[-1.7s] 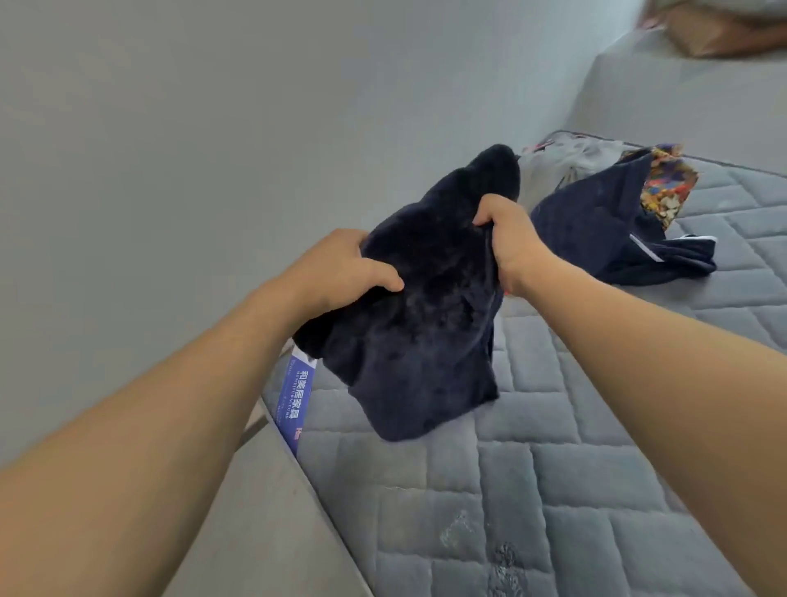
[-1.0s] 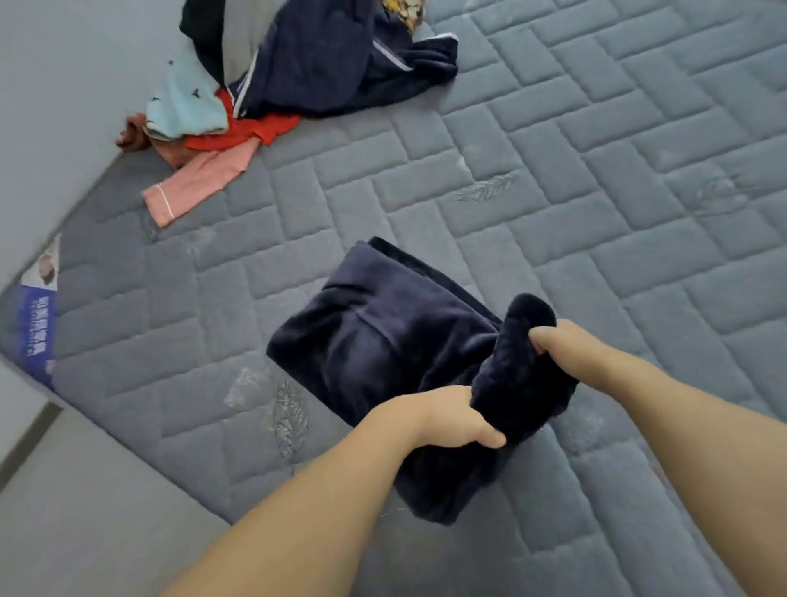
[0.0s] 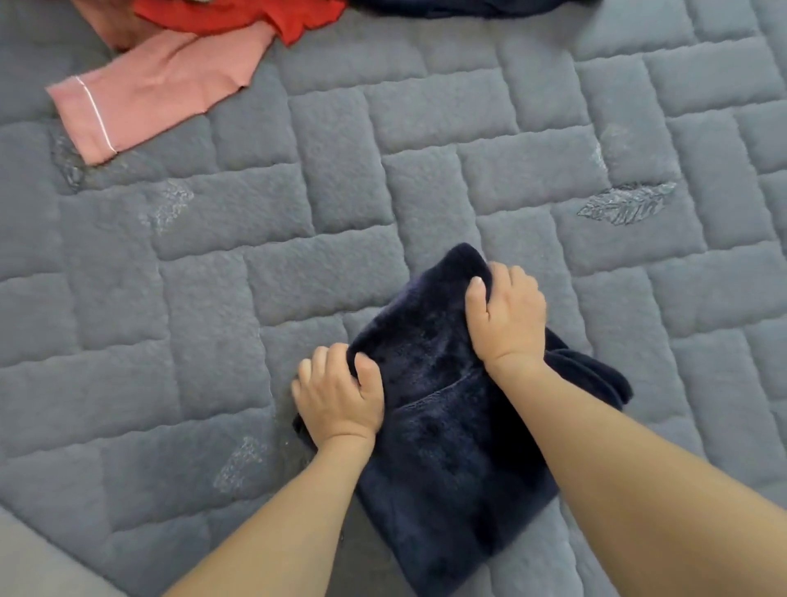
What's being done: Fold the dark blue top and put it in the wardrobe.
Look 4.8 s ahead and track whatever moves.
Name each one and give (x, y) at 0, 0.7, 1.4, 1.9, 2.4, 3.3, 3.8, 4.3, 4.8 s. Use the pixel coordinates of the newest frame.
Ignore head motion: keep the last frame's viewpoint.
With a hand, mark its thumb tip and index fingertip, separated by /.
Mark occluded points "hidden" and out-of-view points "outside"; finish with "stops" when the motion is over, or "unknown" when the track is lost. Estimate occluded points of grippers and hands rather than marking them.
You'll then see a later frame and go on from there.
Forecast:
right hand: (477, 277)/(486, 285) (412, 285)/(441, 287) unknown

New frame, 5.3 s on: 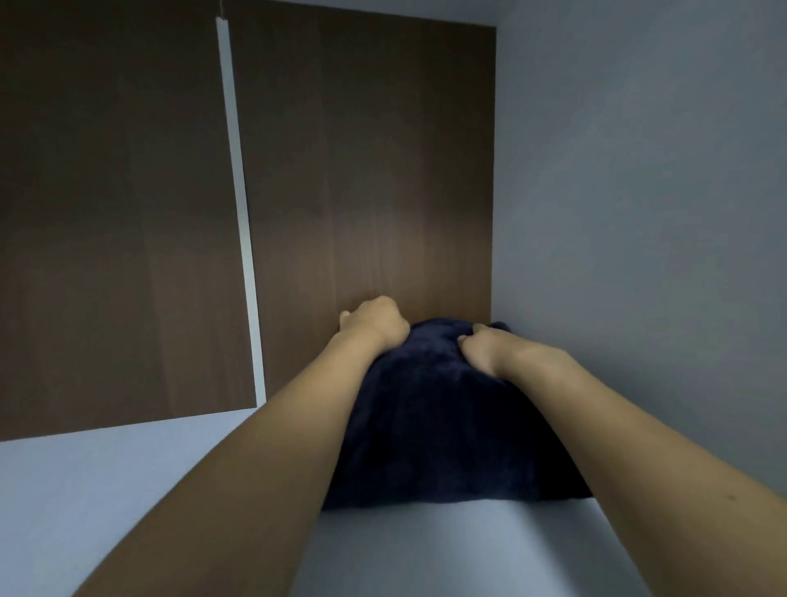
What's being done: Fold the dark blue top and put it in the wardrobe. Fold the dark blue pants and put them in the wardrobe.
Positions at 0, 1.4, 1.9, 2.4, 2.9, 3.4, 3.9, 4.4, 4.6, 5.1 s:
left hand: (392, 321)/(395, 328) (435, 330)/(420, 280) unknown
right hand: (470, 342)/(472, 343) (590, 351)/(584, 297) unknown

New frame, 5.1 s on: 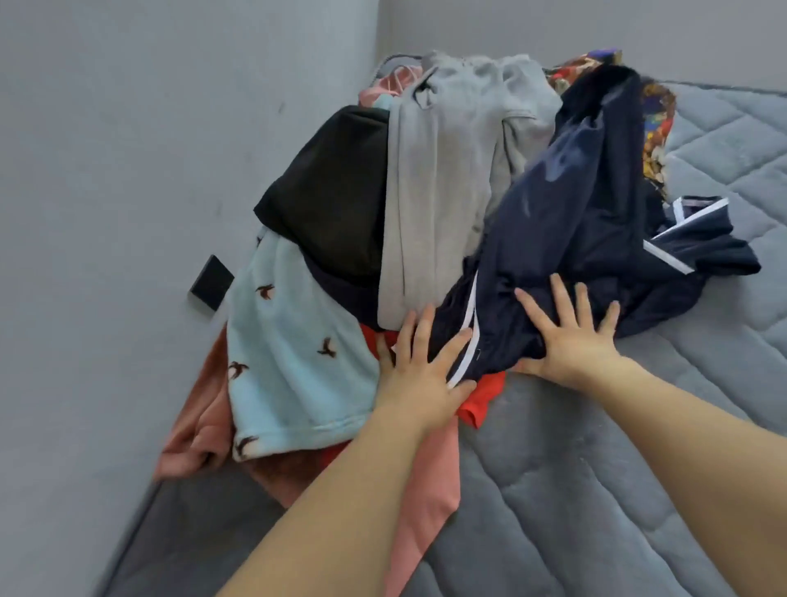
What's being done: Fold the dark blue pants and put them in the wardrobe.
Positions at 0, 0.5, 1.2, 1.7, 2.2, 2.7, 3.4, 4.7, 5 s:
navy pants with white stripes: (578, 234) (590, 240) (626, 365) outside outside outside outside outside outside
left hand: (474, 378)/(467, 324) (458, 382)/(459, 340) (501, 453)/(487, 438) outside unknown
right hand: (501, 361)/(520, 288) (525, 356)/(525, 298) (622, 481)/(606, 474) outside unknown

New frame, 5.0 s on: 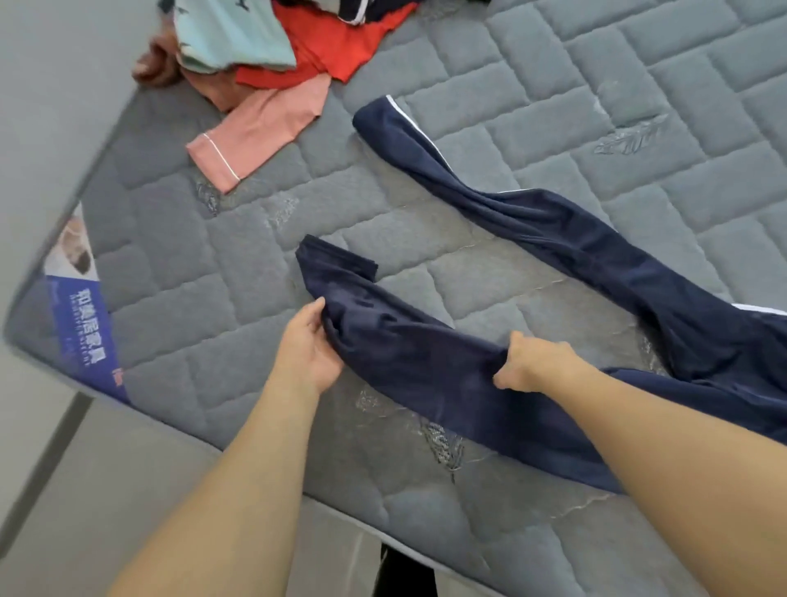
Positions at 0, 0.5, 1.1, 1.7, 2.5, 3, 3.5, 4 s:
navy pants with white stripes: (603, 332) (547, 346) (554, 350) (611, 361) (635, 286) (595, 281) (523, 254) (494, 231)
left hand: (330, 300)/(346, 298) (244, 288)/(226, 283) (365, 263)/(357, 226) (568, 229)/(574, 206) (559, 220)/(555, 183) (414, 162)/(387, 158) (396, 111)/(382, 129) (345, 100)/(322, 89)
right hand: (501, 376)/(515, 352) (389, 310)/(421, 326) (512, 263)/(518, 234) (721, 327)/(722, 315) (699, 280)/(709, 244) (560, 189)/(570, 180) (476, 166)/(487, 171) (473, 129)/(488, 92)

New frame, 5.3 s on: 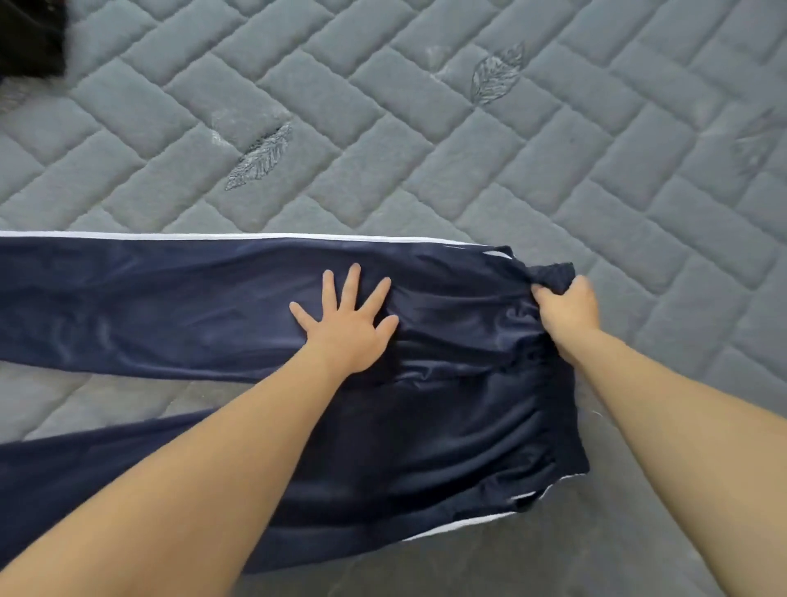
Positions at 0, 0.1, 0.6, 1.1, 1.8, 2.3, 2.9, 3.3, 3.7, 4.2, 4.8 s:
navy pants with white stripes: (258, 351) (266, 342) (303, 370) (294, 395) (250, 326) (246, 298) (261, 317) (226, 318) (179, 317) (167, 309) (149, 313)
left hand: (393, 314)/(386, 279) (386, 288)/(380, 252) (458, 370)/(443, 327) (393, 511)/(405, 478) (303, 331)/(300, 318) (333, 263)/(319, 257) (139, 302)/(150, 294) (9, 328)/(24, 322) outside outside outside
right hand: (533, 284)/(552, 290) (554, 254)/(572, 260) (565, 399)/(583, 408) (585, 444)/(590, 443) (557, 286)/(565, 289) (467, 273)/(469, 240) (274, 275)/(275, 259) (254, 278)/(266, 268) (94, 267)/(121, 269) (116, 238)/(130, 237) (51, 240)/(85, 234)

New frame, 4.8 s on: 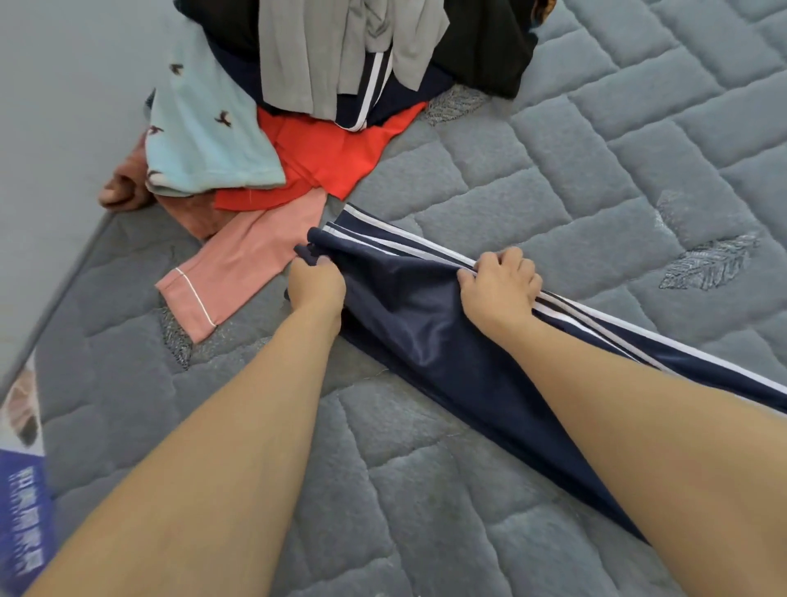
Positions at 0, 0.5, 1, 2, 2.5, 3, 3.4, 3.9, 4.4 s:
navy pants with white stripes: (523, 382) (533, 391) (533, 395) (572, 411) (588, 412) (608, 418) (625, 432) (624, 422) (624, 422)
left hand: (323, 257)/(312, 259) (335, 243)/(301, 236) (400, 265)/(374, 235) (659, 339)/(647, 330) outside outside outside (663, 537)/(614, 467) (386, 370)/(381, 357)
right hand: (464, 270)/(481, 270) (471, 276)/(490, 283) (484, 267)/(492, 278) outside outside outside outside outside (523, 386)/(543, 334)

